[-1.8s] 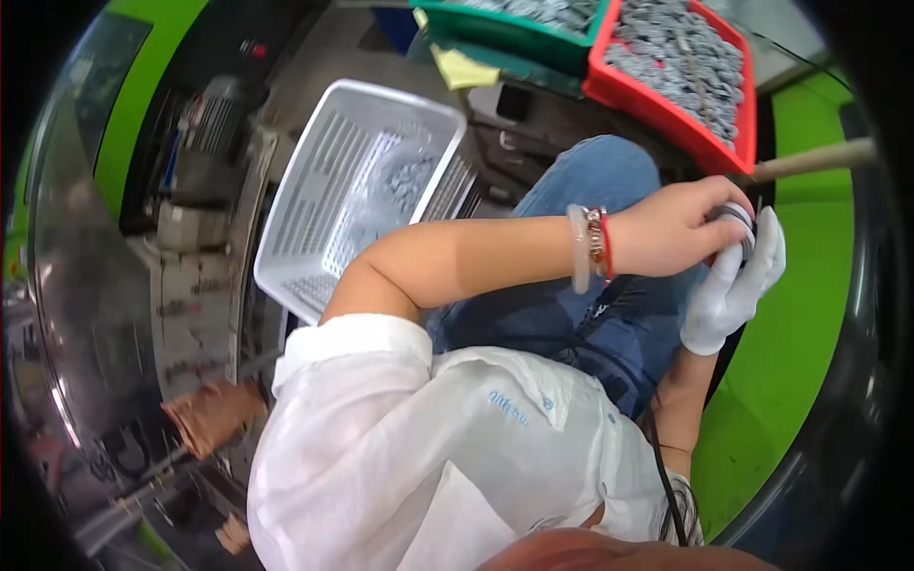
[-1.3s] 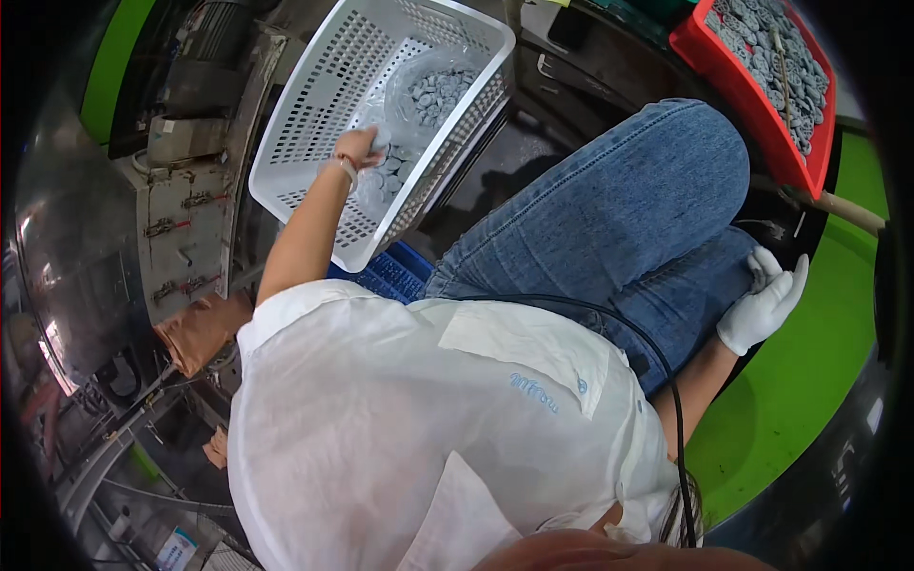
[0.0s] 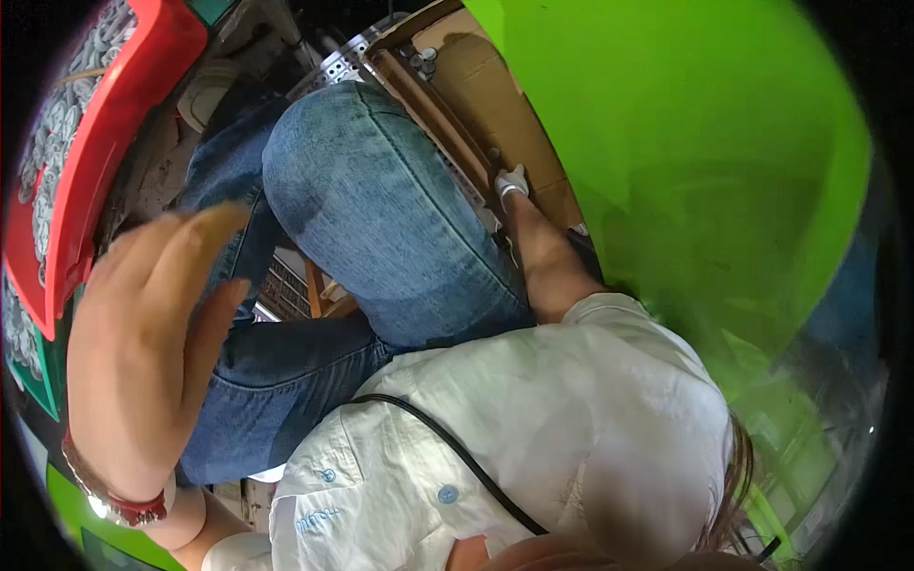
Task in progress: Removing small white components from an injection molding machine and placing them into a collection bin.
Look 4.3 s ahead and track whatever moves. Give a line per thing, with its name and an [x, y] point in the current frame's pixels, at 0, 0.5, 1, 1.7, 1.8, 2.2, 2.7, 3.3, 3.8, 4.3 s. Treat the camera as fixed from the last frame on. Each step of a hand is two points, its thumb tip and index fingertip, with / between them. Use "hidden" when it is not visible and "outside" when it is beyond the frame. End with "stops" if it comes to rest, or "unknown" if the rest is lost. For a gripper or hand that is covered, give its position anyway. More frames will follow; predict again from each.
left hand: [201, 293]/[221, 213] [210, 306]/[213, 228] [217, 315]/[209, 231] [229, 328]/[222, 242] [229, 322]/[223, 239] stops
right hand: [502, 169]/[511, 166] [490, 159]/[500, 153] [439, 71]/[447, 72] [406, 51]/[417, 51] [406, 53]/[416, 54] [407, 56]/[414, 58] [406, 51]/[418, 52] [405, 52]/[416, 56] [407, 50]/[422, 53] [399, 51]/[407, 53]

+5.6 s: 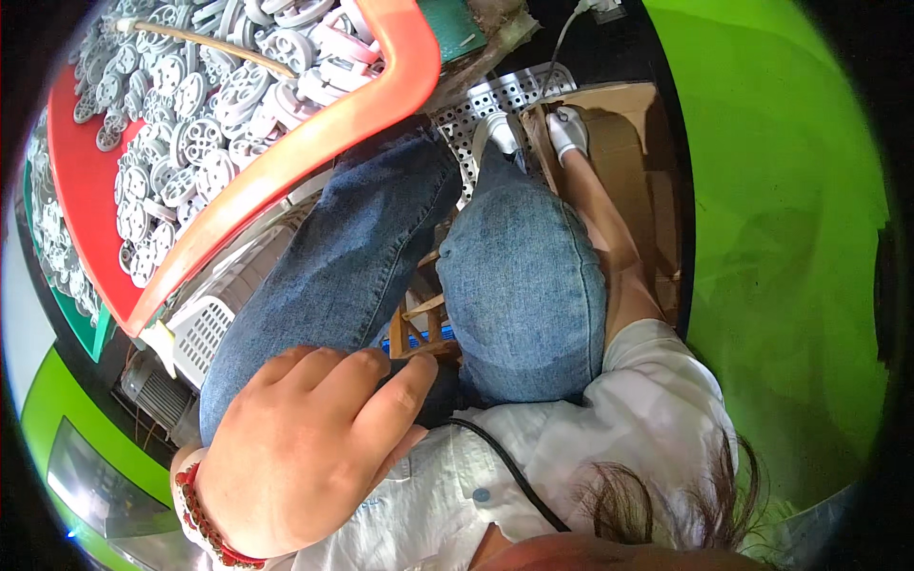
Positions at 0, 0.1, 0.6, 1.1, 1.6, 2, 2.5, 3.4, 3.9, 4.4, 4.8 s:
bunch of gray molded wheels: hidden hidden hidden hidden [621, 247] outside [604, 566] outside outside outside outside
left hand: [401, 436]/[419, 370] [406, 434]/[423, 368] [398, 434]/[417, 368] [396, 426]/[412, 360] [408, 386]/[412, 331] [473, 551]/outside [447, 550]/outside outside/[407, 542] [250, 546]/outside outside outside
right hand: [547, 116]/[555, 111] [553, 117]/[559, 116] [545, 105]/[558, 103] [574, 109]/[572, 111] [634, 215]/[640, 230] unknown

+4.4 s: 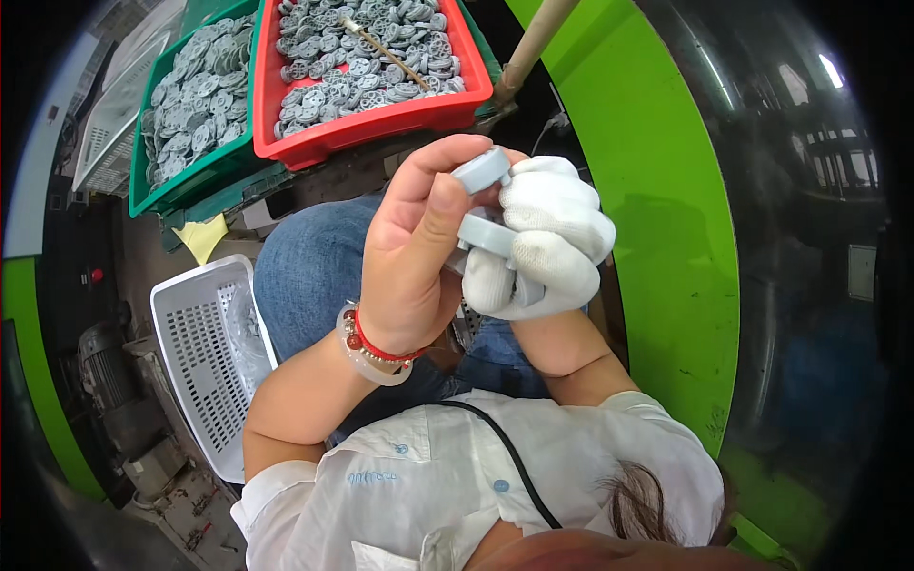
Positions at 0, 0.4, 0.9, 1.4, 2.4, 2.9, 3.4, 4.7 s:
bunch of gray molded wheels: [488, 221] [497, 231] [500, 235] [501, 228] [402, 191] [271, 304] [241, 337] hidden
left hand: [437, 178]/[480, 133] [443, 200]/[505, 144] [447, 215]/[526, 159] [454, 213]/[492, 142] [357, 146]/[400, 132] [168, 282]/[170, 256] [222, 343]/[226, 328] [430, 33]/[419, 2]
right hand: [457, 242]/[482, 239] [458, 285]/[490, 267] [454, 289]/[486, 264] [481, 238]/[505, 229] [359, 212]/[377, 125] [164, 336]/[137, 312] [367, 132]/[359, 114] [396, 190]/[407, 188]

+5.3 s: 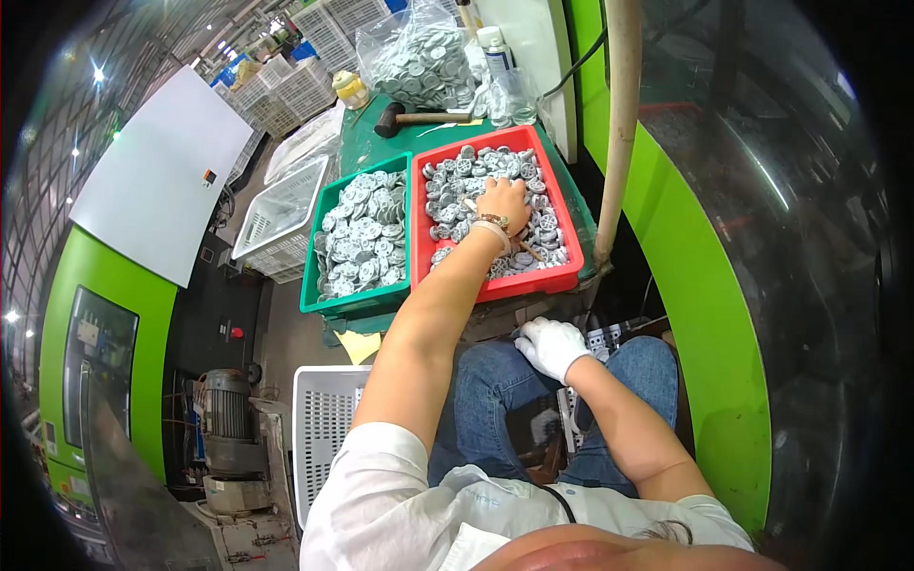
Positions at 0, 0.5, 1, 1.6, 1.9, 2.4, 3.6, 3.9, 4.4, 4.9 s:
handful of gray wheel inserts: hidden [492, 184] [459, 169] [470, 173] [473, 175] [473, 177] hidden hidden [551, 249] [560, 255]
green sliding machine door: [750, 200] [750, 200] [750, 200] [750, 200] [750, 200] [750, 200] [750, 200] [857, 281] [858, 217] [763, 79]
left hand: [527, 211]/[518, 195] [508, 198]/[495, 187] [444, 149]/[470, 150] [454, 150]/[483, 142] [460, 151]/[487, 143] [461, 153]/[486, 142] [545, 238]/[547, 253] [539, 236]/[540, 251] [561, 212]/[566, 224] [570, 218]/[575, 232]

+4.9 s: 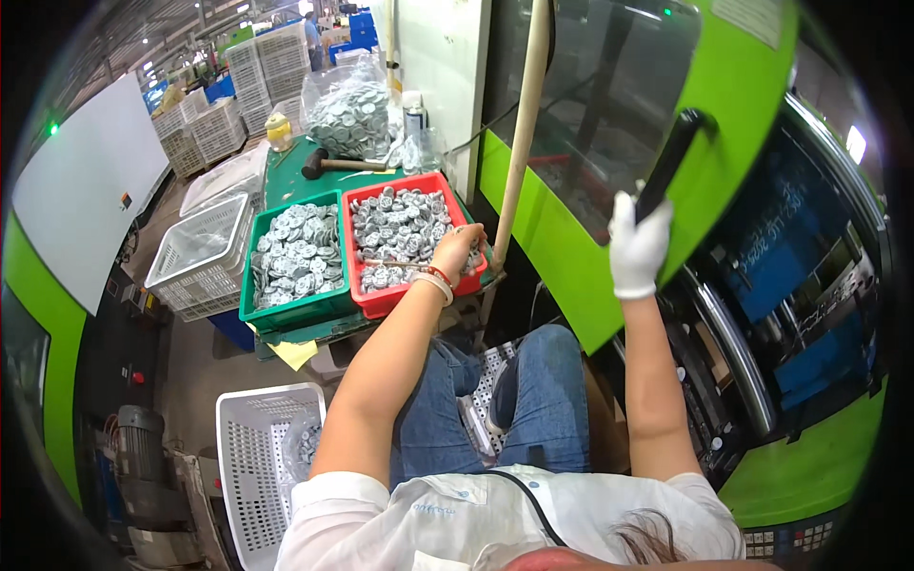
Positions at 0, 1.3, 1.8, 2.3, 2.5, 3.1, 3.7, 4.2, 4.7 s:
handful of gray wheel inserts: [473, 256] [532, 292] [590, 305] [629, 361] [626, 356] [633, 324] [625, 342] [621, 344] [615, 340]
green sliding machine door: [621, 128] [596, 75] stops
gray wheel insert: hidden hidden hidden hidden hidden [667, 312] [650, 335] [675, 331] [774, 264]
left hand: [480, 228]/[483, 239] [543, 311]/[542, 295] [607, 305]/[603, 308] [650, 345]/[645, 356] [647, 337]/[635, 354] [656, 293]/[655, 322] [647, 323]/[638, 342] [642, 316]/[640, 338] [635, 307]/[631, 334]
right hand: [624, 196]/[642, 190] [541, 291]/[543, 286] [621, 317]/[620, 317] [655, 380]/[670, 358] [648, 362]/[657, 342] [664, 323]/[672, 299] [650, 349]/[660, 325] [666, 342]/[683, 323] [770, 266]/[777, 259]

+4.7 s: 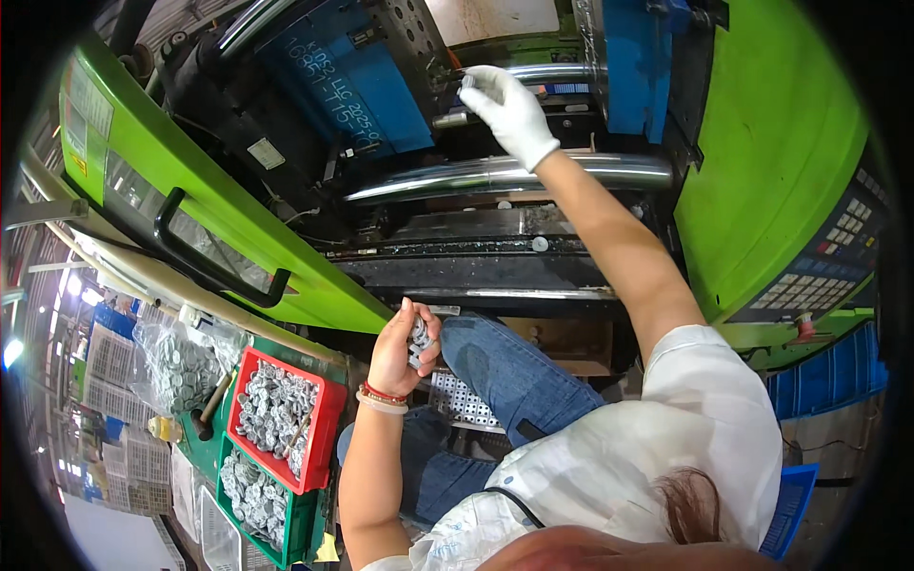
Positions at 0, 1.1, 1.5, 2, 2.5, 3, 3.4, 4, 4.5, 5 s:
handful of gray wheel inserts: [420, 341] [421, 346] [419, 355] [414, 346] [413, 342] [415, 342] [418, 344] [395, 318] [389, 323] [391, 328]
gray wheel insert: [467, 87] [460, 67] [426, 25] [408, 13] [408, 12] hidden hidden hidden hidden hidden
left hand: [402, 300]/[426, 319] [409, 307]/[429, 324] [411, 317]/[431, 336] [406, 313]/[425, 331] [405, 311]/[422, 327] [409, 312]/[426, 328] [411, 313]/[428, 330] [357, 285]/[411, 303] [341, 288]/[396, 283] [374, 286]/[402, 286]
right hand: [464, 96]/[467, 78] [455, 68]/[462, 56] [421, 25]/[428, 16] [406, 14]/[407, 9] [402, 14]/[404, 8] [398, 14]/[399, 8] [395, 13]/[397, 9] [377, 105]/[376, 92] [400, 309]/[379, 287] [395, 298]/[377, 271]

